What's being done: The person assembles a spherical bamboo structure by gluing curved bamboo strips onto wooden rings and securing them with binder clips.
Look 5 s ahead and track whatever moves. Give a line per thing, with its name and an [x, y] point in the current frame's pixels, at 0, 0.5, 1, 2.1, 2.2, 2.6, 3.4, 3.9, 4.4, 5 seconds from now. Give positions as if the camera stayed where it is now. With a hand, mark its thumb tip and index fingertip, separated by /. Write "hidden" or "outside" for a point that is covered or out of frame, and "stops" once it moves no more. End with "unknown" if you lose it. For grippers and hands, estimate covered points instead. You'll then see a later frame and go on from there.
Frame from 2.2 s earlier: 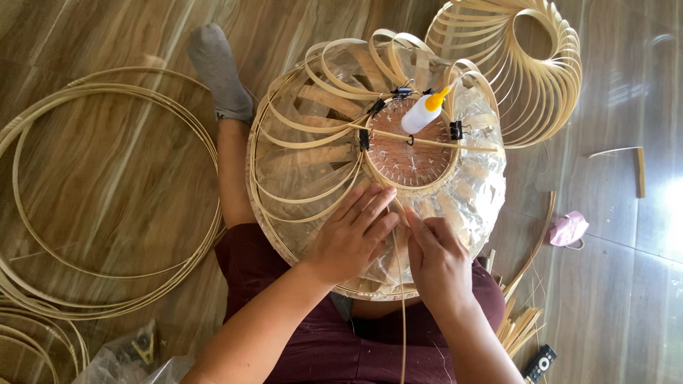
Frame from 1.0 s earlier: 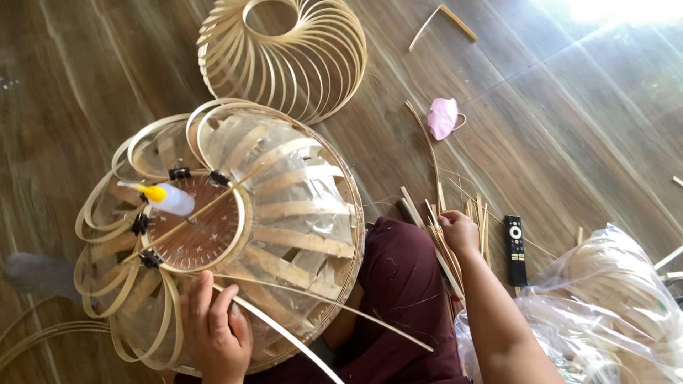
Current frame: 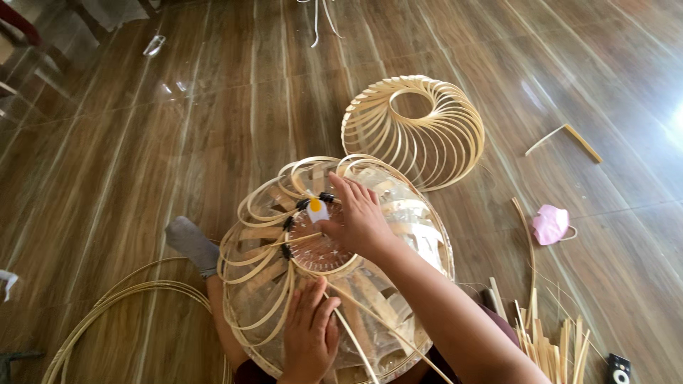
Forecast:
glue bottle with yellow cap: [317, 210] [319, 203] [386, 229] [321, 285] [320, 286] [321, 292] [350, 235] [312, 215] [302, 212] [302, 212]
round bamboo frame on plastic-covered mold: [336, 267] [331, 271] [322, 263] [304, 262] [303, 263] [302, 264] [303, 261] [324, 275] stops
black binder clip: [348, 202] [348, 202] [348, 202] [348, 202] [348, 202] [348, 202] [348, 202] [354, 205] [359, 209] [336, 233]
thin bamboo strip: [356, 343] [358, 342] [367, 350] [371, 351] [371, 351] [369, 348] [373, 360] [361, 344] stops
thin bamboo strip: [395, 336] [368, 314] [397, 334] hidden hidden hidden [379, 326] [361, 315] [384, 327] [381, 329]
left hand: [331, 314]/[333, 298] [332, 313]/[337, 297] [337, 309]/[338, 291] [339, 300]/[333, 293] [339, 300]/[333, 293] [339, 302]/[335, 286] [337, 302]/[336, 285] [337, 317]/[339, 298] stops
right hand: [320, 226]/[333, 172] [301, 214]/[315, 188] [373, 245]/[383, 202] [325, 289]/[332, 262] [324, 289]/[331, 262] [328, 294]/[335, 266] [357, 250]/[365, 227] [307, 225]/[323, 202] [354, 215]/[366, 204] [356, 204]/[370, 208]

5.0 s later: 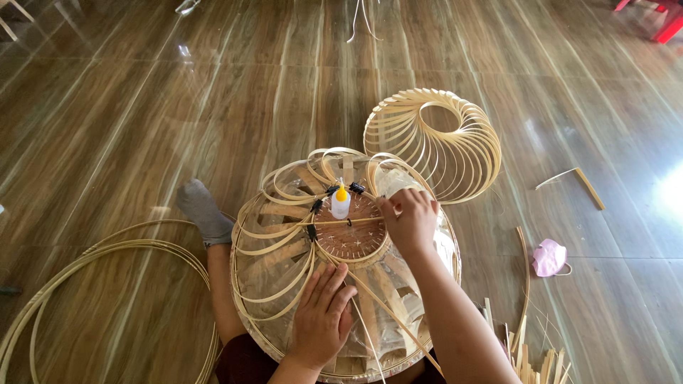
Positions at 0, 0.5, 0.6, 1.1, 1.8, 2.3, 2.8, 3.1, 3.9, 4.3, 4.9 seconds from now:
round bamboo frame on plastic-covered mold: [346, 261] [334, 254] [332, 255] [323, 259] [324, 254] [337, 243] [323, 230] [323, 230] [327, 223] [322, 219] [318, 224]
black binder clip: [359, 222] [336, 241] [328, 245] [320, 239] [310, 232] stops
thin bamboo strip: [368, 339] [371, 344] [371, 346] [372, 347] [372, 346] [360, 334] [374, 337] [342, 333] [347, 309] [340, 304] [337, 311]
thin bamboo strip: [397, 322] [406, 330] [405, 330] [399, 324] [412, 336] [391, 275] stops
left hand: [349, 302]/[352, 288] [344, 300]/[348, 284] [346, 301]/[349, 285] [346, 303]/[348, 283] [351, 304]/[351, 287] [346, 303]/[352, 299] [355, 287]/[358, 287] [323, 335]/[324, 319] [271, 312]/[259, 302] [274, 314]/[248, 295] [284, 324]/[248, 309]
right hand: [379, 199]/[392, 205] [342, 242]/[351, 237] [330, 248]/[342, 241] [318, 249]/[330, 242] [368, 258]/[373, 233] [440, 321]/[449, 297] outside outside [294, 331]/[279, 321] [299, 357]/[290, 330] [311, 364]/[303, 336]

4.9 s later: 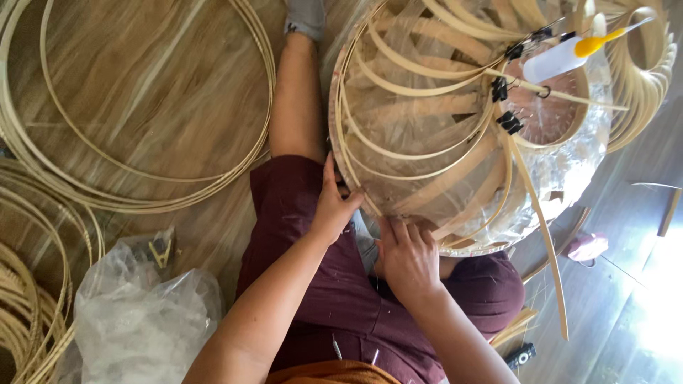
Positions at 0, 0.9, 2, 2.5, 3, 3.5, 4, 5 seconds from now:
round bamboo frame on plastic-covered mold: [470, 115] [479, 115] [482, 112] [482, 107] [477, 114] [489, 118] stops
thin bamboo strip: [475, 231] [487, 221] [482, 214] [488, 208] stops
thin bamboo strip: [547, 237] [547, 237] [547, 237] [547, 237] [502, 248] [497, 231] [484, 230] [484, 225]
left hand: [363, 193]/[330, 154] [355, 169]/[334, 135] [353, 167]/[335, 128] [352, 172]/[341, 144] [367, 188]/[341, 152] [362, 183]/[345, 147] [370, 179]/[353, 143] [364, 181]/[347, 142]
right hand: [378, 245]/[385, 218] [384, 201]/[374, 179] [379, 199]/[368, 176] [411, 223]/[418, 202] [472, 351]/[469, 312] [404, 229]/[391, 198] [395, 223]/[386, 200] [389, 213]/[385, 194]

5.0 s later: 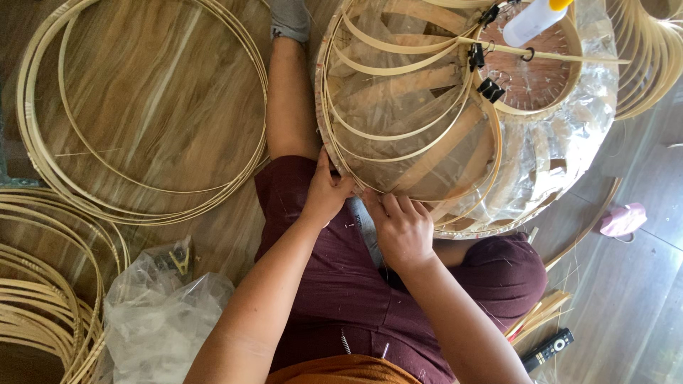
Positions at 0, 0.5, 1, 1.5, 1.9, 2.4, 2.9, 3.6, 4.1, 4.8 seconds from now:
round bamboo frame on plastic-covered mold: [465, 96] [462, 97] [462, 94] [464, 91] [460, 95] [459, 96] [459, 99] [439, 78] [434, 93] [419, 119]
thin bamboo strip: [475, 206] [471, 206] [469, 203] [464, 196] [467, 198] [467, 206] [475, 208] [528, 206] stops
left hand: [352, 178]/[330, 141] [352, 178]/[331, 142] [350, 178]/[325, 143] [352, 173]/[324, 142] [348, 177]/[322, 145] [351, 175]/[324, 146] [351, 173]/[321, 147] [341, 175]/[332, 156] [321, 160]/[317, 138] [291, 103]/[300, 109]
right hand: [374, 208]/[367, 189] [378, 215]/[367, 191] [377, 214]/[368, 190] [369, 212]/[364, 187] [374, 208]/[369, 189] [370, 208]/[370, 184] [397, 233]/[387, 205] [521, 211]/[534, 207] [496, 215]/[487, 208] [440, 247]/[440, 233]

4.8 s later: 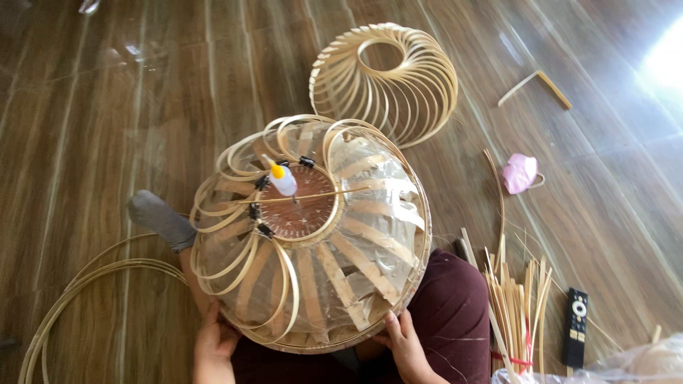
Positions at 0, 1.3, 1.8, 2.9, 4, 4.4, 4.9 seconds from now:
round bamboo frame on plastic-covered mold: [312, 233] [269, 216] [292, 236] [300, 232] stops
thin bamboo strip: hidden hidden [488, 302] [342, 331] [381, 355] [366, 349] [369, 369]
thin bamboo strip: hidden hidden [494, 308] [347, 322] [387, 346] [400, 349] [378, 366]
left hand: [213, 295]/[228, 290] [234, 305]/[237, 306] [235, 303]/[238, 304] [347, 320]/[356, 305] [342, 307]/[342, 292] [317, 300]/[316, 282] [323, 303]/[325, 291]
right hand: [391, 313]/[389, 299] [475, 277]/[483, 266] [495, 245]/[498, 248] [369, 343]/[366, 304] [371, 337]/[370, 336] [376, 330]/[372, 331] [351, 351]/[352, 350]

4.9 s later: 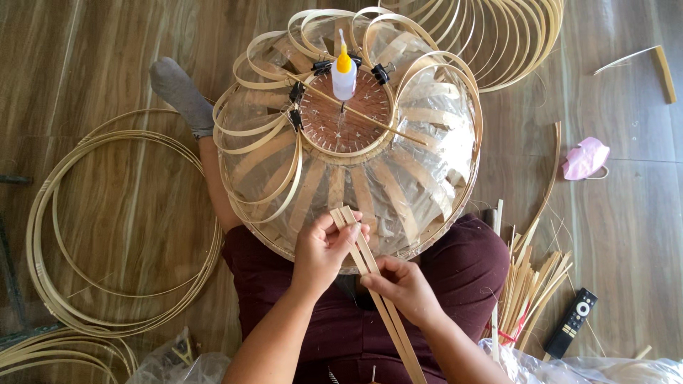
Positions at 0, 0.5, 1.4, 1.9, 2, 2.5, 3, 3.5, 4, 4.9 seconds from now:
thin bamboo strip: [379, 301] [314, 237] [389, 243] [380, 262] [376, 261] [381, 256] [385, 261] [389, 270] [393, 275] [386, 260]
thin bamboo strip: [388, 301] [513, 275] [408, 266] [432, 231] [424, 216] [383, 189] [411, 260] [409, 273] [466, 251] [373, 181]
left hand: [356, 227]/[360, 216] [219, 192]/[217, 182] [367, 213]/[370, 192] [360, 217]/[363, 200] [359, 218]/[363, 202] [366, 222]/[365, 198] [364, 219]/[365, 198] [364, 213]/[365, 198] [359, 208]/[369, 194] [368, 215]/[366, 192]
right hand: [364, 279]/[365, 278] [495, 267]/[493, 258] [401, 283]/[406, 247] [439, 243]/[430, 227] [433, 232]/[432, 214] [401, 216]/[389, 191] [402, 239]/[394, 227] [398, 239]/[388, 231] [475, 214]/[467, 201] [389, 196]/[374, 173]

